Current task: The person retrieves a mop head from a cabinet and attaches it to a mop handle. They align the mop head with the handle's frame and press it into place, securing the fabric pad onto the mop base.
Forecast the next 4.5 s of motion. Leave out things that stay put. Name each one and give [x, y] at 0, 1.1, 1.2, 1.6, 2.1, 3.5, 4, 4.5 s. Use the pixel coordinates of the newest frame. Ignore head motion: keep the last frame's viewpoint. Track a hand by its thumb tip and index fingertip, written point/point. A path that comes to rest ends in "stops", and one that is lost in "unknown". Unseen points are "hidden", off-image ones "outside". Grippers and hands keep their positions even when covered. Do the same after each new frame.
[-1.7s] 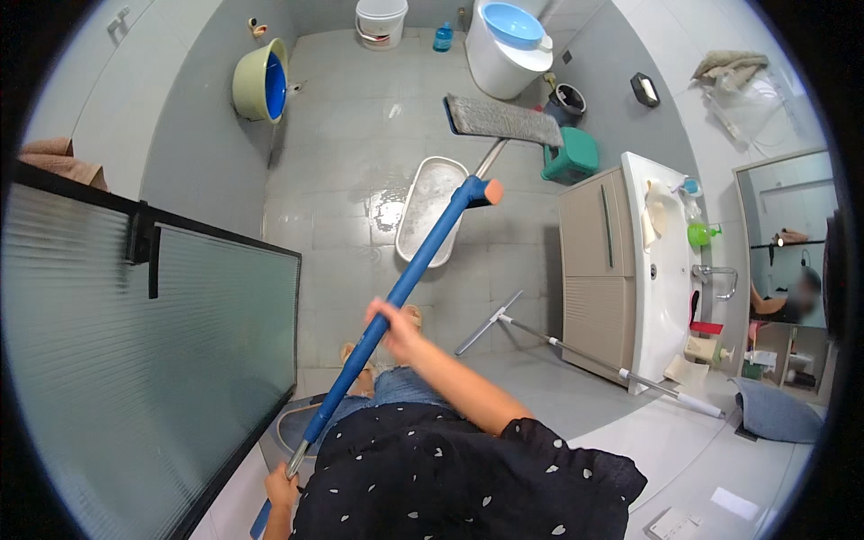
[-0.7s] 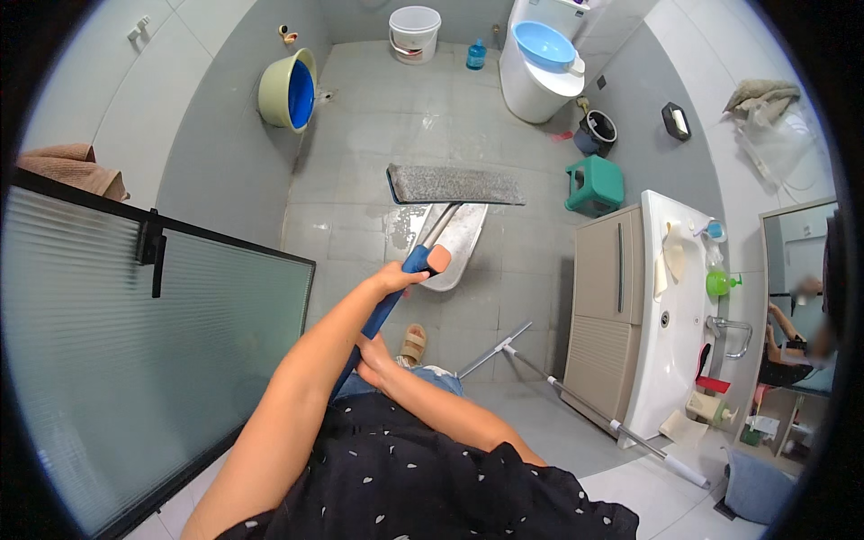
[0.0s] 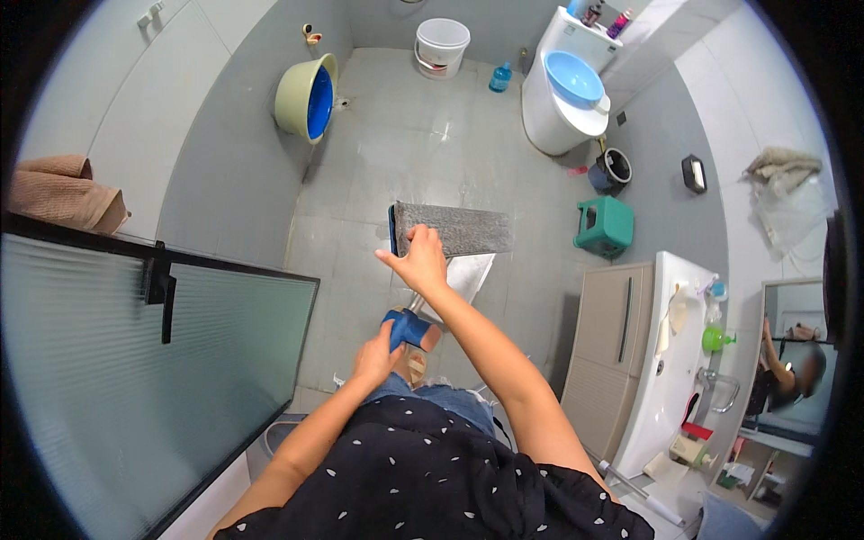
flat mop with blue handle: [406, 327] [410, 305] [402, 300] [394, 296] [407, 290] [406, 301] [416, 286] [426, 271]
dirty gray-brown mop pad: [452, 229] [493, 187] [503, 187] [567, 197] [638, 185] [578, 239] [562, 256] [562, 256]
left hand: [400, 348]/[389, 322] [410, 322]/[396, 299] [404, 318]/[392, 297] [395, 316]/[388, 296] [405, 311]/[402, 287] [404, 317]/[400, 301] [413, 300]/[411, 289] [423, 286]/[419, 280]
right hand: [388, 251]/[415, 236] [556, 186]/[559, 186] [576, 196]/[579, 197] [647, 200]/[649, 202] [716, 185]/[718, 187] [608, 242]/[608, 239] [542, 329]/[549, 325] [609, 370]/[603, 368]

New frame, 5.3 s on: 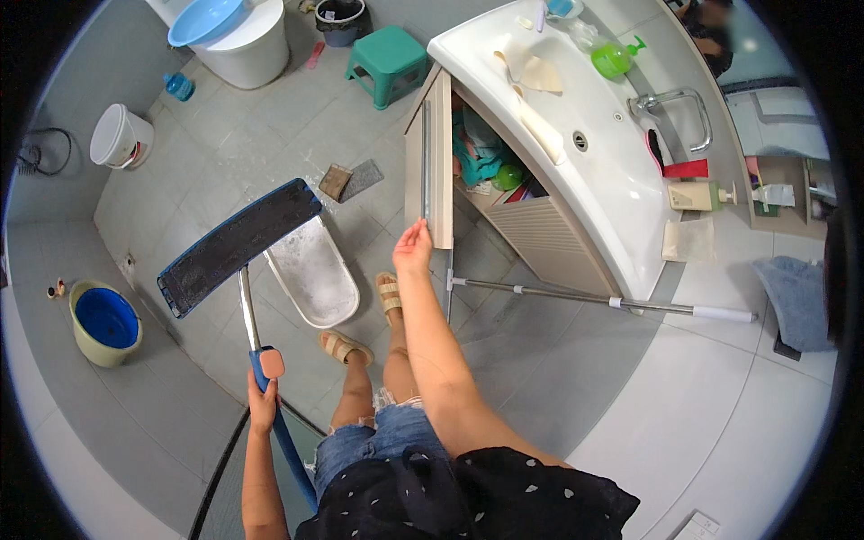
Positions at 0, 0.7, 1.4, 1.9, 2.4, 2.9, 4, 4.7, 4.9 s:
flat mop with blue handle: [262, 360] [269, 374] [261, 375] [269, 376] [261, 377] [263, 379] stops
beige cabinet door with long metal handle: [431, 159] [382, 144] [366, 141] stops
beige ribbed cabinet door: [551, 247] [551, 247] [538, 244] [533, 276] [529, 297] [528, 297] [523, 265] [535, 226] [535, 226]
left hand: [274, 376]/[267, 368] [280, 388]/[274, 381] [274, 388]/[267, 383] [278, 389]/[272, 381] [272, 391]/[267, 385] [274, 392]/[269, 386] [283, 391]/[276, 383] stops
right hand: [425, 219]/[424, 220] [324, 191]/[337, 204] [536, 202]/[539, 198] [505, 266]/[506, 265] [498, 312]/[500, 310] [497, 307]/[498, 304] [503, 254]/[507, 253] [478, 171]/[494, 167] [479, 144]/[502, 148]

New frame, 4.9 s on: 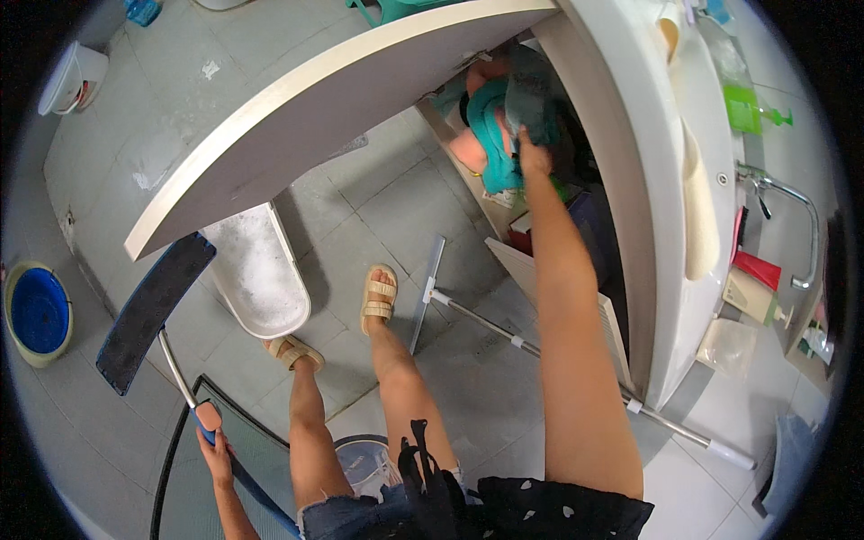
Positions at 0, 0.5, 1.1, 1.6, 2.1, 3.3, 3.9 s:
flat mop with blue handle: [203, 416] [208, 406] [214, 406] [209, 407] [211, 402] [219, 405] [234, 398]
clean light gray mop pad: hidden hidden hidden hidden hidden [501, 248] [327, 348]
teal towel bundle: [505, 135] [499, 136] [482, 134] [490, 143] stops
left hand: [218, 428]/[207, 420] [223, 421]/[206, 410] [228, 421]/[212, 409] [225, 421]/[210, 412] [225, 420]/[206, 409] [231, 420]/[219, 408] [242, 414]/[229, 400]
right hand: [512, 131]/[538, 143] [504, 119]/[526, 116] [517, 119]/[526, 130] [538, 149]/[544, 154] [575, 161]/[578, 162] [481, 291]/[499, 263] [349, 398]/[343, 385]

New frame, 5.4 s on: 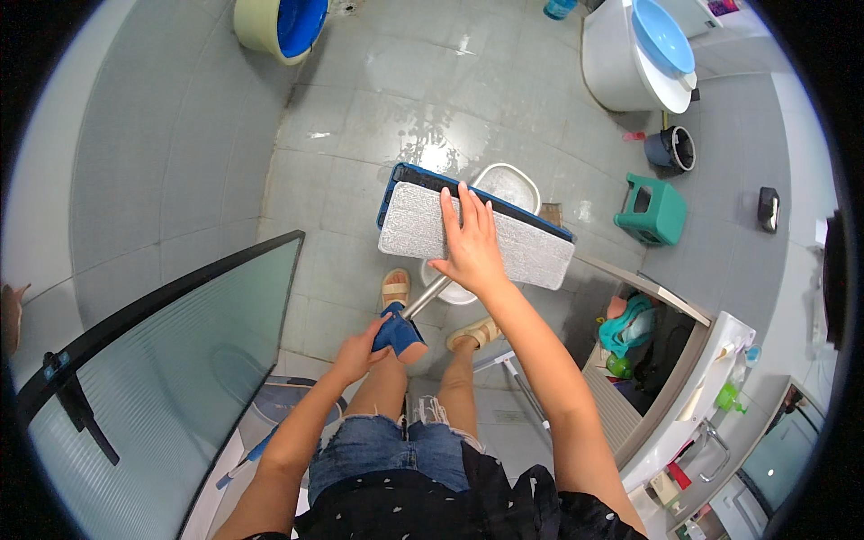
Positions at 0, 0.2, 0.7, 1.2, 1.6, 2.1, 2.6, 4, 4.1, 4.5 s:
flat mop with blue handle: [398, 331] [397, 335] [396, 339] [397, 340] [403, 338] [417, 345] [408, 338] [431, 380] [439, 384] [464, 395]
clean light gray mop pad: [474, 238] [474, 242] [531, 207] [552, 211] [633, 245] [496, 212] [575, 195] [668, 328] [688, 348] [720, 447]
left hand: [389, 350]/[385, 314] [389, 353]/[384, 316] [386, 357]/[382, 321] [386, 357]/[385, 321] [391, 356]/[387, 319] [406, 365]/[405, 326] [395, 359]/[392, 320] [411, 403]/[407, 357] [417, 407]/[417, 360] [439, 415]/[442, 374]
right hand: [435, 259]/[448, 192] [444, 261]/[443, 199] [553, 221]/[535, 205] [571, 232]/[555, 212] [653, 276]/[652, 260] [478, 238]/[469, 196] [596, 224]/[590, 211] [615, 332]/[712, 266] [636, 353]/[741, 293] [640, 404]/[767, 388]

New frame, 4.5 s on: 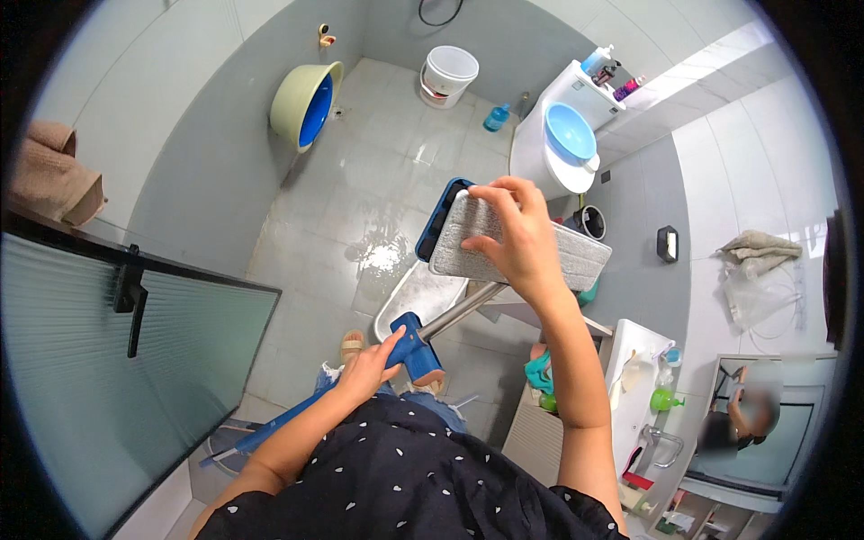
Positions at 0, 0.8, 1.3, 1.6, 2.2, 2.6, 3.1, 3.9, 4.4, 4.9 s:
flat mop with blue handle: [414, 347] [422, 346] [422, 349] [424, 353] [420, 342] [421, 350] [375, 336] [375, 337] [370, 328] [389, 333]
clean light gray mop pad: [520, 247] [543, 255] [526, 264] [508, 278] [537, 276] [518, 257] [535, 233] [570, 243] [581, 250] [556, 247]
left hand: [397, 369]/[401, 327] [403, 372]/[407, 327] [404, 372]/[408, 329] [405, 376]/[411, 333] [402, 368]/[403, 323] [400, 372]/[405, 327] [375, 349]/[375, 323] [381, 350]/[379, 325] [374, 336]/[376, 313] [355, 329]/[362, 310]
right hand: [476, 239]/[483, 193] [544, 267]/[565, 277] [511, 264]/[526, 268] [507, 257]/[518, 256] [522, 306]/[538, 307] [498, 269]/[523, 232] [635, 287]/[648, 275] [567, 328]/[579, 331] [593, 326]/[617, 332] [594, 303]/[596, 293]

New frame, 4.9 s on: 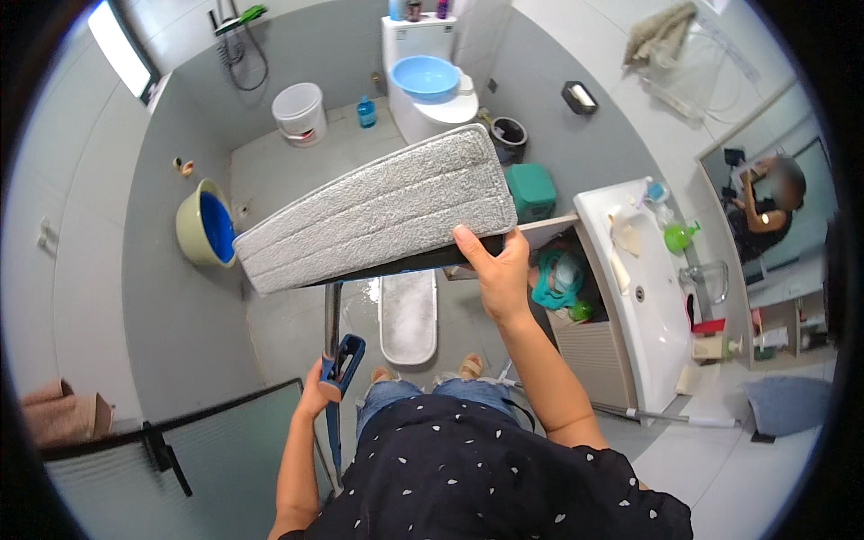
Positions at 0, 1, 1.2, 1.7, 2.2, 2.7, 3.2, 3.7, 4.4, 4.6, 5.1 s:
flat mop with blue handle: [337, 370] [262, 349] [261, 364] [295, 392] [336, 394] [329, 400] [328, 416] [327, 417] [313, 417] [312, 419] [352, 384]
clean light gray mop pad: [382, 212] [249, 134] [256, 110] [258, 170] [349, 245] [343, 272] [343, 299] [327, 318] [190, 283] [260, 308] [347, 299]
left hand: [339, 376]/[335, 357] [217, 257]/[195, 216] [249, 155]/[229, 94] [231, 207]/[264, 197] [340, 266]/[346, 254] [365, 293]/[354, 248] [334, 302]/[334, 294] [306, 323]/[312, 312] [172, 294]/[165, 284] [246, 286]/[250, 284] [345, 342]/[341, 326]
right hand: [459, 228]/[464, 214] [284, 130]/[305, 104] [256, 177]/[282, 140] [268, 299]/[328, 168] [371, 365]/[402, 185] [355, 328]/[376, 238] [374, 326]/[379, 274] [369, 329]/[375, 291] [406, 296]/[411, 267] [391, 297]/[381, 275] [392, 316]/[392, 277]

